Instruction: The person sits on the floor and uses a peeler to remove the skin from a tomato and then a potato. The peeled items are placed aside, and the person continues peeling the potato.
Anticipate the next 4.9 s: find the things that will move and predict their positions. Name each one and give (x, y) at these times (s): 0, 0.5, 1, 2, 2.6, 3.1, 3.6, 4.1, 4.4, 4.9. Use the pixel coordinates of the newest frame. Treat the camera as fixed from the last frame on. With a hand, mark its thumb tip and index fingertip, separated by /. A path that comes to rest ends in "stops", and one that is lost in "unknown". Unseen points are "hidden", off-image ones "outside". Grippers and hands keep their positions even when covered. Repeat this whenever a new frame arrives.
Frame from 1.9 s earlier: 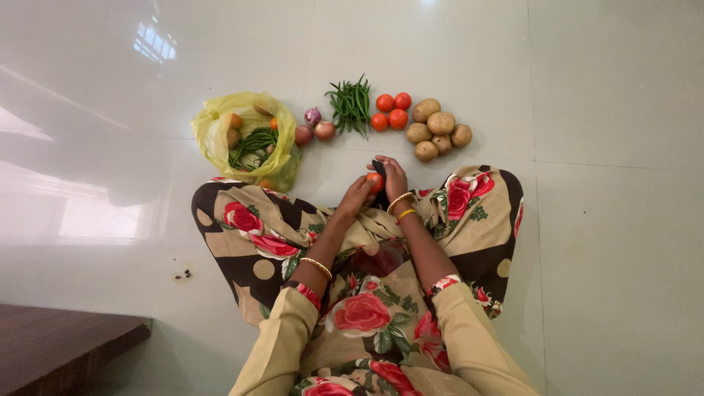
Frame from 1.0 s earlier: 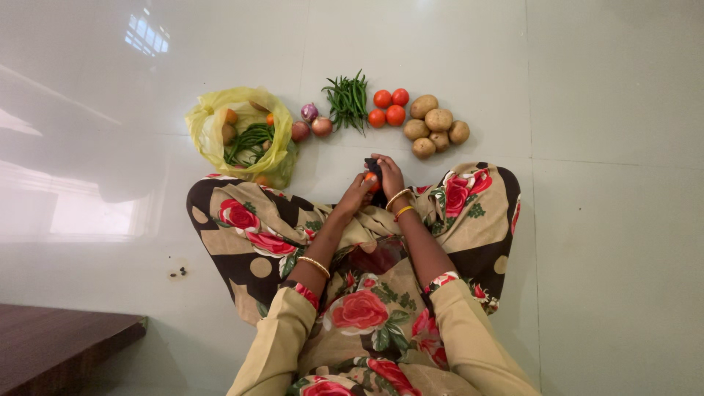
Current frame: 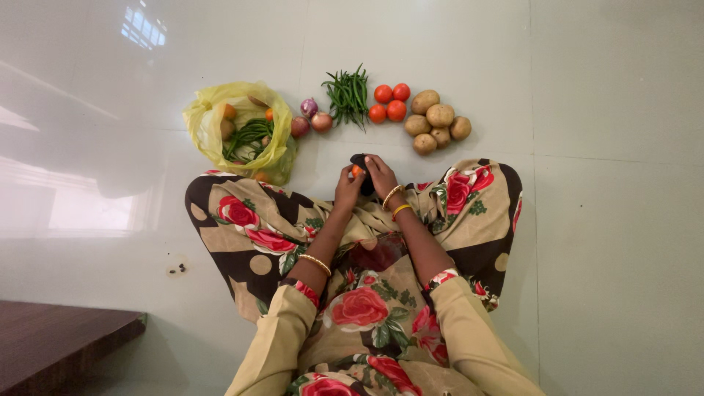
red tomato: (355, 172) (345, 170) (351, 169) (341, 170) (366, 174) (347, 168) (351, 177) (358, 171) (349, 171) (361, 171)
small black cloth: (364, 171) (357, 166) (365, 178) (359, 179) (378, 167) (360, 170) (359, 172) (369, 181) (361, 176) (372, 184)
left hand: (363, 171)/(356, 165) (355, 175)/(342, 163) (362, 176)/(349, 163) (349, 167)/(337, 160) (373, 182)/(365, 161) (357, 175)/(343, 158) (360, 177)/(352, 163) (365, 177)/(352, 153) (358, 175)/(347, 163) (370, 181)/(358, 163)
right hand: (370, 160)/(367, 159) (356, 174)/(362, 167) (365, 162)/(363, 162) (356, 170)/(359, 165) (374, 160)/(379, 157) (361, 175)/(357, 164) (360, 172)/(354, 164) (370, 164)/(368, 162) (363, 171)/(357, 163) (372, 163)/(368, 161)

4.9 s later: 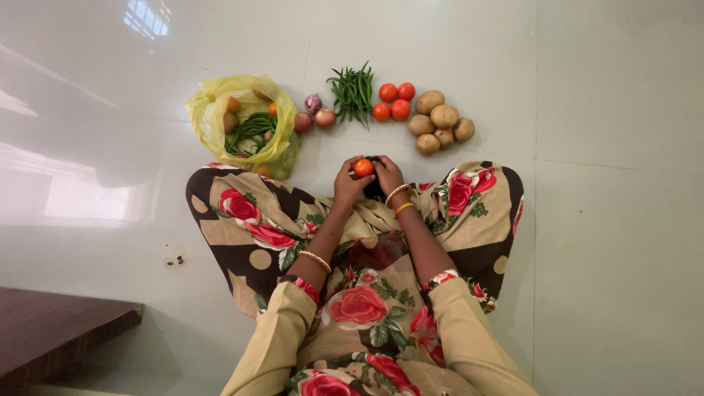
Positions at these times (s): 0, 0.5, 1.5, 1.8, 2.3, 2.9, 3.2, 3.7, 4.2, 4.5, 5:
red tomato: (363, 167) (355, 163) (363, 166) (362, 166) (362, 165) (369, 164) (351, 164) (371, 166) (347, 166) (370, 166) (346, 164)
small black cloth: (373, 180) (370, 169) (373, 177) (357, 166) (373, 176) (377, 180) (363, 174) (376, 182) (360, 174) (375, 181) (361, 174)
left hand: (372, 178)/(360, 158) (361, 164)/(361, 164) (367, 168)/(361, 161) (357, 169)/(352, 158) (366, 174)/(354, 157) (373, 173)/(364, 156) (358, 166)/(350, 158) (373, 173)/(367, 162) (355, 168)/(348, 160) (372, 174)/(367, 162) (353, 167)/(346, 161)

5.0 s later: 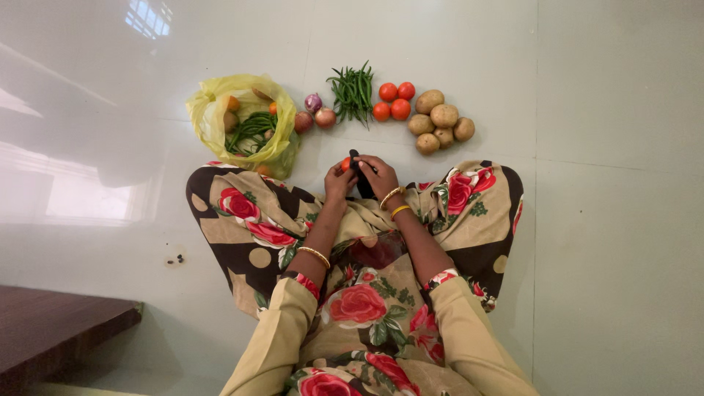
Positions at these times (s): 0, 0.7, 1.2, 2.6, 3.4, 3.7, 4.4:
red tomato: (347, 164) (348, 164) (368, 161) (362, 166) (366, 168) (351, 165) (352, 165)
small black cloth: (361, 174) (362, 176) (374, 179) (372, 177) (374, 181) (363, 174) (364, 176)
left hand: (353, 167)/(346, 162) (355, 167)/(345, 159) (372, 172)/(361, 154) (370, 176)/(358, 161) (372, 176)/(360, 164) (360, 168)/(350, 163) (361, 168)/(348, 163)
right hand: (362, 163)/(357, 158) (365, 161)/(360, 157) (382, 154)/(375, 155) (377, 155)/(373, 155) (377, 154)/(373, 157) (364, 161)/(360, 156) (365, 161)/(366, 157)

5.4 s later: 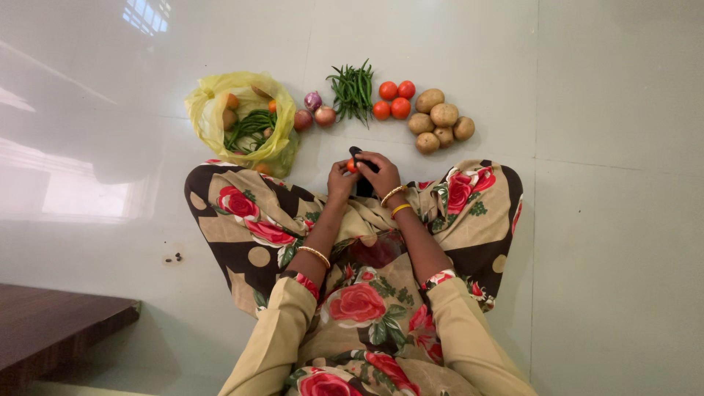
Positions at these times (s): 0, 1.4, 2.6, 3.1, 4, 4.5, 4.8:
right hand: (360, 165)/(359, 157) (357, 169)/(358, 163) (374, 155)/(372, 154) (363, 163)/(362, 156) (368, 158)/(366, 152) (357, 171)/(354, 164) (369, 160)/(368, 157)

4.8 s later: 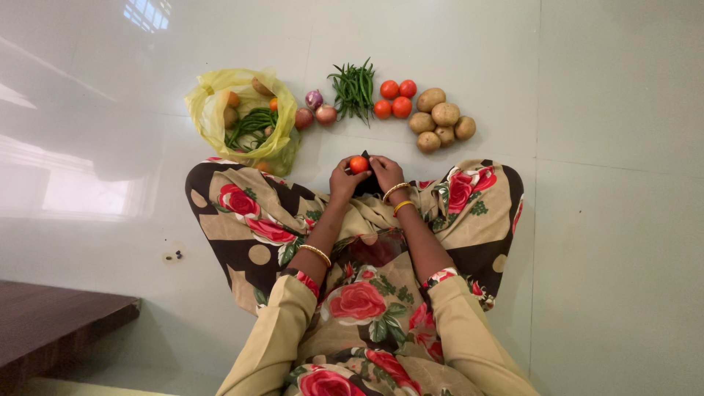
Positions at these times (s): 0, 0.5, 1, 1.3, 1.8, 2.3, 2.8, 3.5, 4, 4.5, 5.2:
small black cloth: (370, 177) (356, 161) (368, 174) (353, 160) (367, 157) (352, 156) (366, 157) (372, 175) (365, 154) (367, 161) (373, 178)
right hand: (370, 158)/(369, 156) (359, 169)/(356, 160) (370, 160)/(370, 155) (356, 169)/(355, 160) (368, 159)/(369, 152) (358, 164)/(358, 158) (372, 156)/(371, 153) (376, 151)/(374, 151) (368, 158)/(370, 152) (367, 159)/(368, 154) (380, 151)/(378, 154)

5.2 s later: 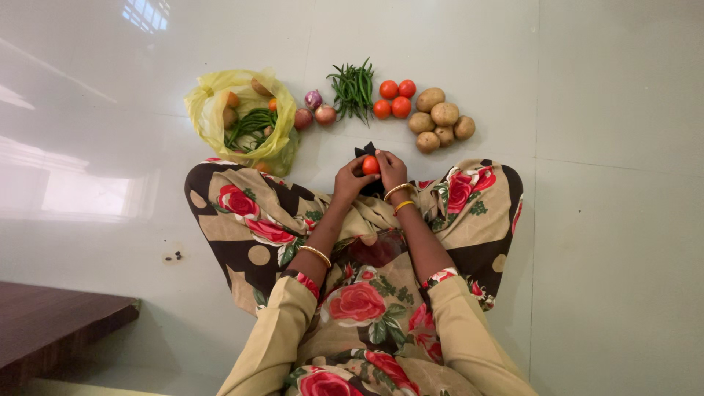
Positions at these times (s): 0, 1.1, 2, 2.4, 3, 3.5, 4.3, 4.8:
red tomato: (371, 165) (350, 168) (355, 165) (355, 165) (362, 163) (360, 163) stops
small black cloth: (372, 178) (354, 161) (361, 159) (361, 161) (371, 174) (353, 158) (359, 158) (361, 163)
left hand: (377, 176)/(368, 156) (358, 168)/(349, 155) (363, 171)/(354, 153) (363, 170)/(350, 155) (370, 175)/(358, 156) (358, 168)/(350, 157) (363, 172)/(353, 156) (363, 169)/(352, 156)
right hand: (379, 151)/(376, 154) (356, 167)/(356, 157) (362, 162)/(365, 153) (361, 164)/(362, 155) (372, 151)/(369, 152) (357, 169)/(355, 159) (363, 162)/(361, 156) (361, 164)/(361, 156)

